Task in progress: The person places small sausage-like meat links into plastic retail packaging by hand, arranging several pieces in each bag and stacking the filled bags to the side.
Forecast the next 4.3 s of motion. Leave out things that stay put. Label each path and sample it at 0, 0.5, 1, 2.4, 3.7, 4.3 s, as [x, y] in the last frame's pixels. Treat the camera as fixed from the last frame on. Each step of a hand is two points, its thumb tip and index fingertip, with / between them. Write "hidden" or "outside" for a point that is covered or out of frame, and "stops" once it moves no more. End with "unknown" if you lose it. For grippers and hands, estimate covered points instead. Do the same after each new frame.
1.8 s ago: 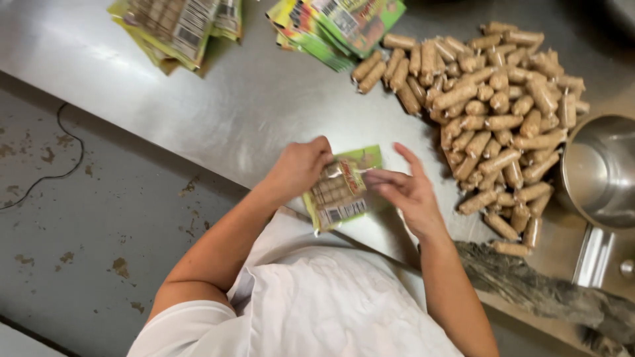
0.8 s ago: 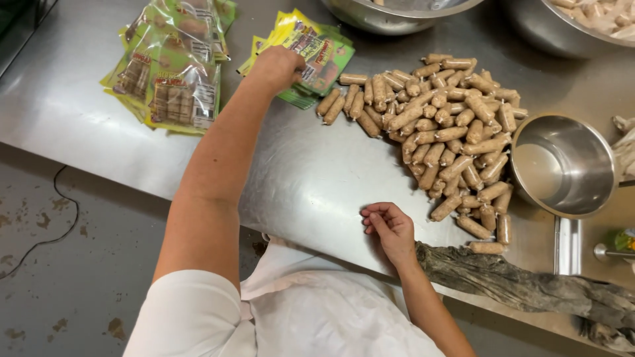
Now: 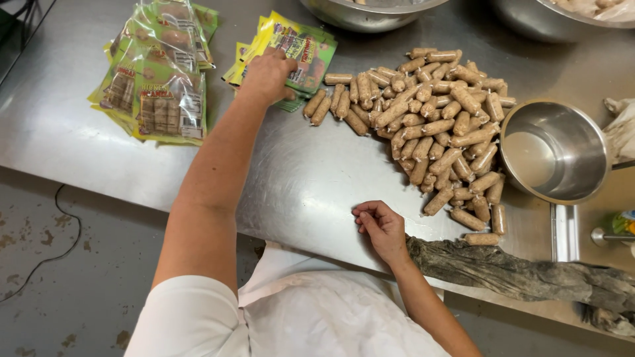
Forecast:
bunch of empty plastic bags: [295, 55] [295, 49] [292, 148] [297, 156] [291, 162] [291, 162]
green and yellow plastic bag: hidden hidden hidden [291, 159] [324, 206] [333, 217]
pair of sausage links: hidden hidden hidden [415, 149] [366, 235] hidden
left hand: [295, 100]/[295, 68] [301, 75]/[295, 73] [287, 183]/[284, 178] [318, 200]/[313, 188] [342, 230]/[338, 227] [373, 248]/[372, 249]
right hand: [362, 213]/[358, 209] [362, 213]/[358, 210] [360, 214]/[354, 211] [401, 156]/[404, 143] [375, 241]/[384, 230] [354, 227]/[353, 222]

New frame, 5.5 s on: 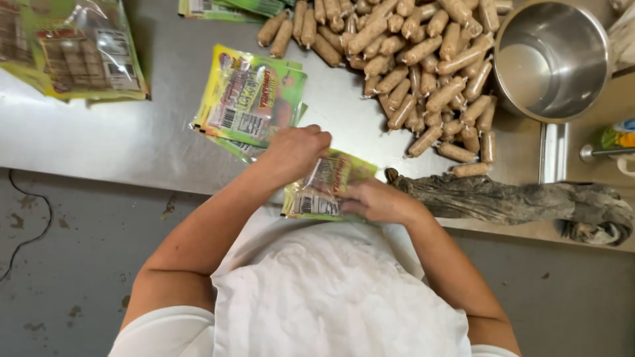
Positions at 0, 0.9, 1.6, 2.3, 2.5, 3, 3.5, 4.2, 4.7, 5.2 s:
green and yellow plastic bag: [327, 185] [323, 184] [324, 186] [324, 185] [320, 184] [319, 183] [322, 185] [193, 27] outside outside
green and yellow plastic bag: hidden hidden hidden hidden hidden hidden hidden [244, 113] [241, 93] [245, 94]
pair of sausage links: hidden [400, 133] [342, 175] [318, 175] hidden hidden hidden hidden hidden hidden
sausage link: hidden hidden [423, 157] [423, 157] [423, 157] [381, 160] [317, 165] hidden hidden hidden
left hand: [326, 154]/[326, 151] [310, 154]/[307, 150] [313, 156]/[307, 157] [314, 157]/[305, 157] [310, 154]/[304, 156] [303, 153]/[299, 153] [303, 149]/[300, 148] [131, 36]/[140, 37] [277, 141]/[270, 134] [274, 137]/[272, 126]
right hand: [335, 209]/[329, 204] [391, 147]/[405, 132] [363, 170]/[366, 151] [357, 153]/[353, 130] [358, 153]/[359, 125] [391, 166]/[396, 153] [365, 150]/[362, 132] [396, 151]/[393, 141] [398, 140]/[398, 132] [389, 109]/[371, 103]

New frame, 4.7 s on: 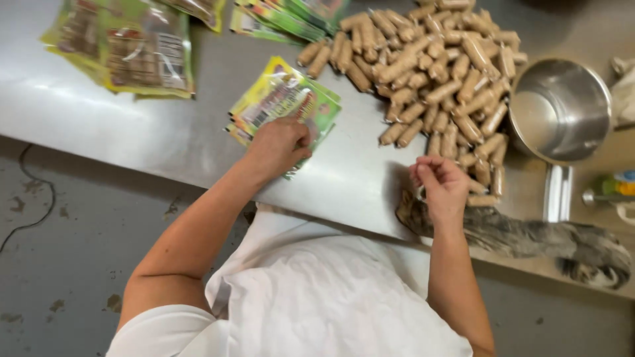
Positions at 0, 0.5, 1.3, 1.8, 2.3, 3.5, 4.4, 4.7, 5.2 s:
green and yellow plastic bag: [285, 107] [287, 108] [306, 129] [329, 173] [329, 174] [337, 189] [341, 196] stops
pair of sausage links: [400, 134] [398, 134] [411, 169] [392, 197] [405, 207] [339, 207] hidden hidden hidden
pair of sausage links: hidden hidden hidden hidden hidden hidden [467, 183] [443, 194] [379, 190]
left hand: [307, 155]/[301, 148] [304, 151]/[303, 141] [323, 169]/[323, 164] [346, 204]/[345, 202] [356, 205]/[348, 197] [343, 155]/[339, 151] [325, 165]/[321, 164] stops
right hand: [419, 167]/[420, 160] [415, 138]/[398, 131] [411, 175]/[415, 157] [388, 206]/[395, 166] [411, 212]/[417, 194] [354, 217]/[357, 195] [467, 189]/[471, 185] [447, 197]/[438, 185] [381, 199]/[384, 179]

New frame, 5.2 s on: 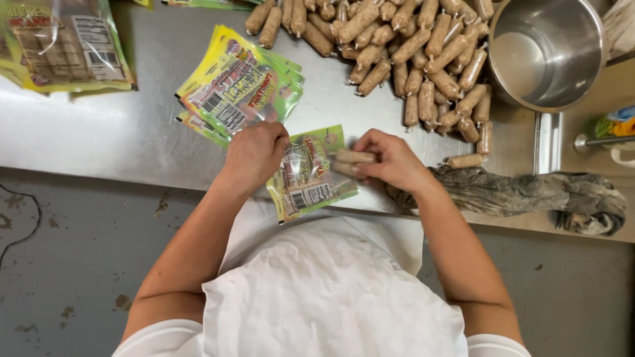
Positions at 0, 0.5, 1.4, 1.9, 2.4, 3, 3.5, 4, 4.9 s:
green and yellow plastic bag: [311, 174] [312, 176] [309, 176] [308, 177] [304, 173] outside stops
green and yellow plastic bag: hidden hidden hidden hidden hidden [245, 96] [236, 88] [301, 139] [312, 140]
pair of sausage links: [352, 163] [306, 166] hidden hidden hidden hidden hidden hidden hidden
sausage link: hidden hidden [337, 156] [300, 152] hidden hidden hidden hidden hidden
pair of sausage links: hidden hidden hidden hidden hidden hidden hidden [381, 67] [384, 152]
left hand: [286, 142]/[284, 143] [289, 146]/[286, 144] [287, 142]/[282, 142] [287, 140]/[284, 141] [284, 144]/[283, 144] [212, 94]/[207, 86] [263, 133]/[257, 129] [323, 174]/[321, 170] [333, 166]/[327, 165]
right hand: [355, 172]/[356, 150] [360, 134]/[347, 120] [341, 168]/[345, 151] [348, 135]/[337, 123] [347, 138]/[352, 101] [392, 122]/[392, 115] [357, 92]/[351, 86] [381, 87]/[375, 88] [393, 157]/[402, 136]

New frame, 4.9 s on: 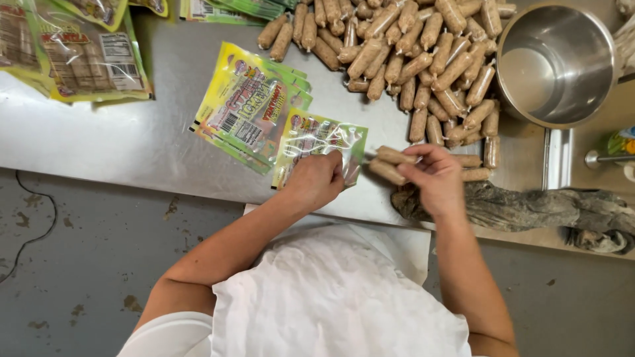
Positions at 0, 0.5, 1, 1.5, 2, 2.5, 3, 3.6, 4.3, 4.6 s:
green and yellow plastic bag: [319, 151] [332, 166] [331, 185] [325, 179] [325, 179] [325, 182] [323, 181] [322, 179] [317, 179] [235, 134]
pair of sausage links: hidden hidden hidden [365, 60] [402, 119] [346, 165] [318, 173] hidden hidden hidden
sausage link: hidden hidden hidden hidden hidden [416, 126] [416, 126] [383, 162] hidden hidden
left hand: [339, 176]/[333, 175] [365, 204]/[363, 202] [334, 139]/[329, 139] [300, 145]/[298, 141] [296, 148]/[294, 146] [306, 146]/[302, 146] [306, 150]/[301, 152] [298, 150]/[293, 151] [302, 147]/[298, 147] [198, 126]/[201, 124]
right hand: [399, 169]/[409, 150] [342, 190]/[340, 178] [341, 207]/[342, 197] [351, 82]/[344, 74] [399, 134]/[412, 96] [341, 173]/[349, 152] [353, 146]/[344, 129] [387, 173]/[399, 158] [336, 154]/[337, 120] [400, 127]/[397, 113]

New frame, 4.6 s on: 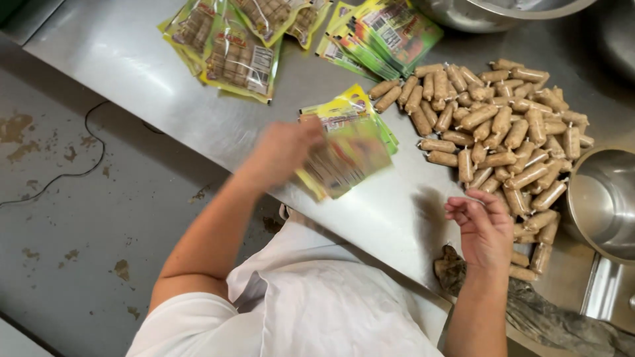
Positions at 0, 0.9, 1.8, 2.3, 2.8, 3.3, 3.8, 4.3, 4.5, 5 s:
green and yellow plastic bag: [342, 159] [197, 79] stops
green and yellow plastic bag: hidden [343, 132] [380, 204] [384, 207] [389, 213] [391, 226] [383, 220] [390, 216] stops
pair of sausage links: [440, 152] [435, 144] [453, 234] [428, 229] [409, 227] [390, 226] hidden hidden hidden hidden
handful of sausage links: hidden [407, 98] [407, 98] [407, 98] [407, 98] [407, 98] [407, 98] [422, 92] [419, 93] [438, 165]
left hand: [315, 141]/[316, 140] [343, 174]/[343, 161] [401, 224]/[401, 221] [407, 225]/[404, 222] [432, 252]/[423, 252] [407, 189]/[403, 189] [379, 184]/[378, 184] [398, 104]/[392, 76] [391, 112]/[383, 74] [428, 172]/[425, 138]
right hand: [473, 204]/[473, 191] [435, 159]/[430, 143] [461, 241]/[477, 229] [437, 237]/[447, 219] [408, 239]/[413, 224] [389, 246]/[407, 251] [571, 201]/[572, 198] [541, 152]/[549, 141] [445, 84]/[449, 70] [436, 147]/[427, 131]

